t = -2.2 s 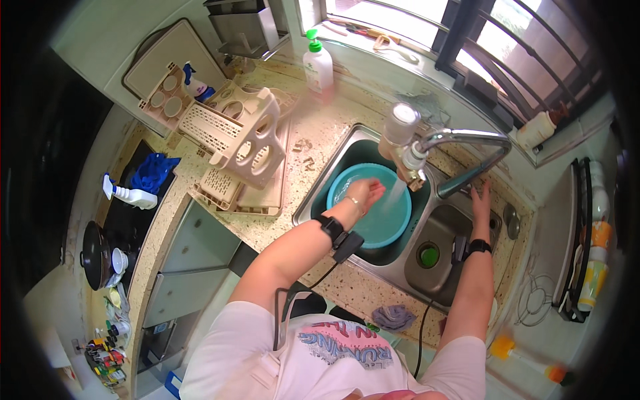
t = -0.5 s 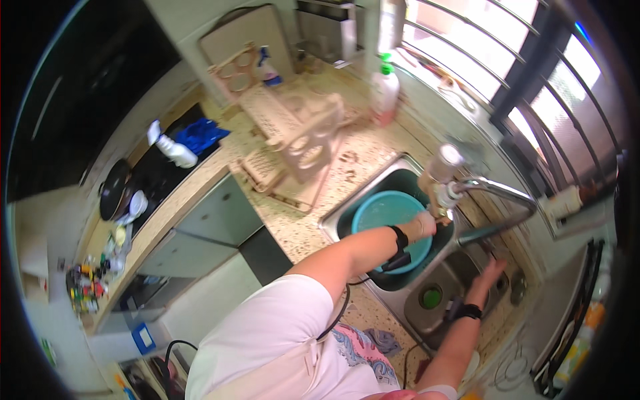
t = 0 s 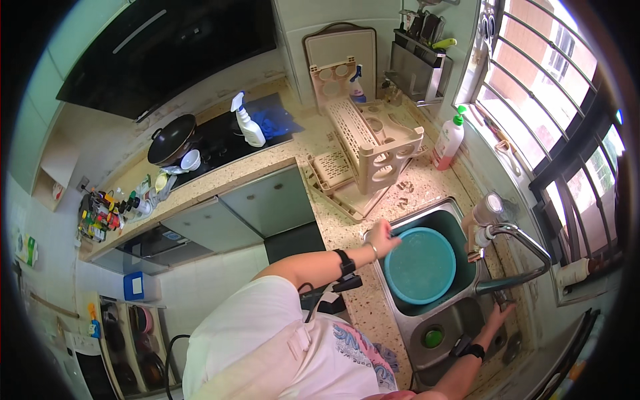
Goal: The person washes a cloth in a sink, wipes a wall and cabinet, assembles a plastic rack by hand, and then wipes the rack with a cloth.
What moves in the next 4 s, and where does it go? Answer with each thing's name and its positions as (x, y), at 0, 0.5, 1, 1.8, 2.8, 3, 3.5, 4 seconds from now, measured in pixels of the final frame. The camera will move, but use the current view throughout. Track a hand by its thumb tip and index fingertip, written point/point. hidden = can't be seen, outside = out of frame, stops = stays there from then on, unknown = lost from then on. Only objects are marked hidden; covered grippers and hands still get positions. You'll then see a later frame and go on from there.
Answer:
beige perforated rack shelf with legs: (358, 128) (350, 133) (291, 106) (283, 128) (260, 128) (260, 128) (260, 128) (272, 131)
beige rack side panel with round holes: (390, 125) (390, 125) (390, 125) (390, 125) (390, 125) (390, 125) (378, 127) (380, 135)
left hand: (398, 240)/(388, 228) (386, 164)/(382, 156) (283, 126)/(281, 123) (247, 169)/(260, 164) (218, 158)/(244, 171) (218, 163)/(242, 171) (216, 172)/(238, 172) (224, 163)/(223, 165)
right hand: (499, 300)/(513, 298) (445, 295)/(455, 286) (357, 183)/(356, 183) (279, 139)/(283, 136) (281, 130)/(289, 131) (276, 145)/(285, 138) (397, 166)/(392, 146) (396, 165)/(398, 149)

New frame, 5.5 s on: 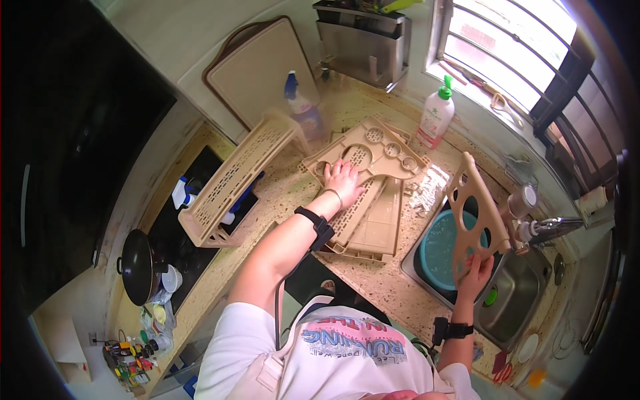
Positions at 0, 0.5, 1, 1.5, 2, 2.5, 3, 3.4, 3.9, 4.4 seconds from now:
beige rack side panel with round holes: (474, 215) (489, 255) (488, 240) (494, 249) (485, 246) (494, 251) (506, 235) (512, 224) (482, 207) (456, 193)
beige rack side panel with round holes: (365, 158) (419, 167) (483, 212) (486, 249) (477, 246) (486, 249) (501, 237) hidden hidden hidden
beige perforated rack tray: (355, 200) (355, 200) (355, 200) (355, 200) (364, 185) (423, 213) (463, 222) (478, 215) (487, 212) (507, 208)
left hand: (361, 187)/(355, 165) (401, 186)/(408, 181) (462, 269)/(468, 259) (363, 247)/(357, 192) (332, 214)/(331, 206) (411, 262)/(412, 241) (456, 303)/(452, 279) (452, 308)/(455, 283) (447, 298)/(456, 277) (364, 225)/(346, 200)
right hand: (478, 253)/(480, 248) (475, 295)/(481, 292) (459, 281)/(484, 259) (479, 302)/(494, 278) (472, 296)/(487, 273) (472, 304)/(490, 283) (471, 287)/(500, 268) (464, 273)/(505, 253) (472, 267)/(499, 246) (494, 256)/(517, 236)

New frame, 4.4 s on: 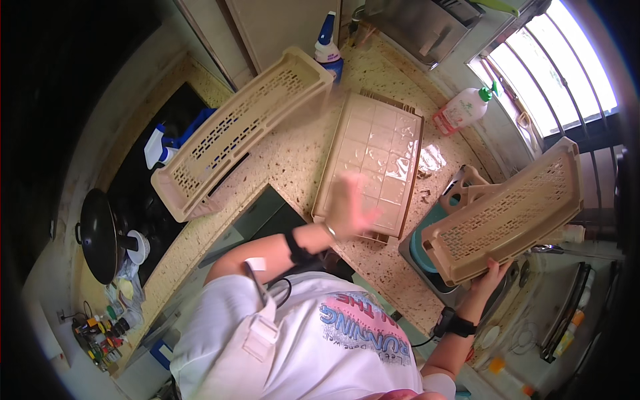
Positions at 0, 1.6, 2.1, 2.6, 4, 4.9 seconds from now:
beige rack side panel with round holes: (468, 190) (465, 280) (465, 263) (464, 260) hidden (496, 279)
beige rack side panel with round holes: hidden (457, 272) (458, 257) (458, 255) hidden (483, 280)
beige perforated rack tray: (505, 215) (495, 308) (487, 293) (485, 292) (412, 126) (415, 127)
beige solid rack base tray: (372, 165) (465, 211) (409, 204) (386, 198) (383, 199) (432, 194)
left hand: (379, 206)/(365, 177) (436, 273)/(439, 261) (361, 257)/(375, 250) (340, 239)/(348, 238) (321, 194)/(314, 175) (358, 228)/(363, 198)
right hand: (491, 258)/(510, 244) (474, 329)/(479, 314) (478, 305)/(477, 294) (484, 304)/(483, 300) (442, 166)/(430, 139) (489, 297)/(497, 291)

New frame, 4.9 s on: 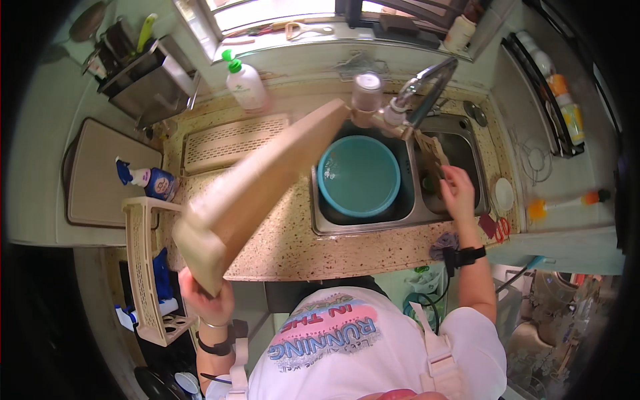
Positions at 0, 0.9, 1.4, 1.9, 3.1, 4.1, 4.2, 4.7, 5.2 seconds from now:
beige rack side panel with round holes: (432, 160) (479, 172) (475, 184) (293, 182) (303, 175) (297, 170) stops
beige rack side panel with round holes: (426, 162) (426, 162) (426, 162) (426, 162) (426, 162) (426, 162) (433, 174) (462, 169) (535, 158)
beige solid rack base tray: (255, 190) (265, 217) (282, 228) (274, 232) (269, 233) (269, 233) (269, 233) (269, 233) (269, 222)
left hand: (219, 273)/(187, 260) (216, 277)/(197, 260) (229, 273)/(218, 260) (224, 284)/(213, 270) (312, 164)/(304, 152) (268, 189)/(248, 169) (249, 214)/(230, 199) (257, 271)/(237, 260) (232, 279)/(214, 277)
right hand: (445, 180)/(445, 167) (489, 181)/(492, 166) (493, 192)/(492, 193) (340, 188)/(339, 184) (323, 210)/(324, 185) (398, 200)/(403, 180) (430, 191)/(436, 176) (468, 169)/(476, 162) (547, 215)/(562, 198)

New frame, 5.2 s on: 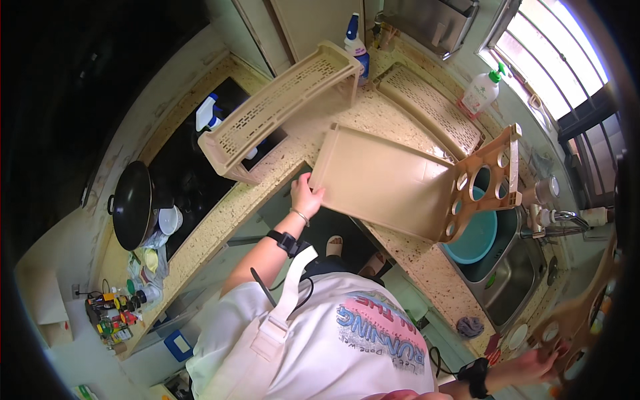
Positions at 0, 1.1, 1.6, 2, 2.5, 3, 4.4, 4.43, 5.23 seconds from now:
beige rack side panel with round holes: (575, 320) (285, 121) (315, 109) (319, 108) (319, 109) (318, 112) (333, 109) (333, 109) (337, 106)
left hand: (323, 189)/(309, 172) (293, 165)/(292, 161) (314, 149)/(315, 146) (316, 141)/(319, 143) (318, 146)/(318, 143) (320, 153)/(319, 146) (325, 151)/(326, 149) (325, 150)/(327, 148) (328, 145)/(329, 142)
right hand: (556, 356)/(567, 356) (350, 169)/(351, 154) (366, 224)/(359, 215) (368, 223)/(363, 216) (369, 223)/(364, 215) (368, 223)/(364, 216) (425, 125)/(425, 124) (425, 121)/(426, 121) (423, 118)/(418, 96)

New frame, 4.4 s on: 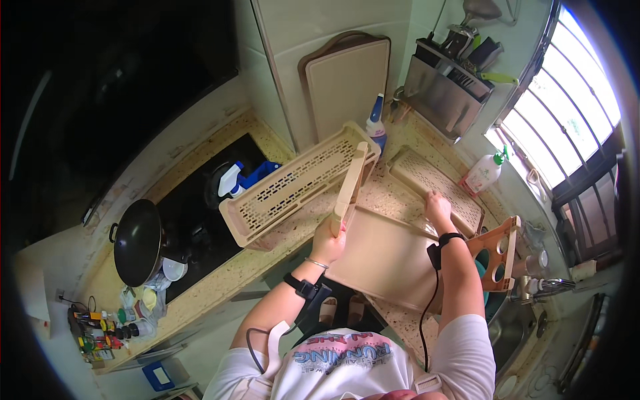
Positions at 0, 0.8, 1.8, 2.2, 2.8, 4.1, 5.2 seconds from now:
beige rack side panel with round holes: (350, 188) (354, 186) (338, 220) (338, 220) (338, 220) (338, 220) (333, 222)
beige perforated rack tray: (437, 190) (428, 197) (465, 130) (462, 155) (436, 211) (444, 199) (414, 176)
left hand: (339, 227)/(341, 225) (343, 223)/(344, 221) (387, 142)/(342, 92) (374, 116)/(361, 98) (357, 159)/(360, 159) (350, 161)/(359, 146) (372, 217)/(364, 189)
right hand: (431, 198)/(431, 197) (430, 199)/(428, 178) (479, 108)/(461, 54) (560, 153)/(559, 120) (533, 215)/(527, 195) (534, 212)/(531, 191) (410, 221)/(389, 167)

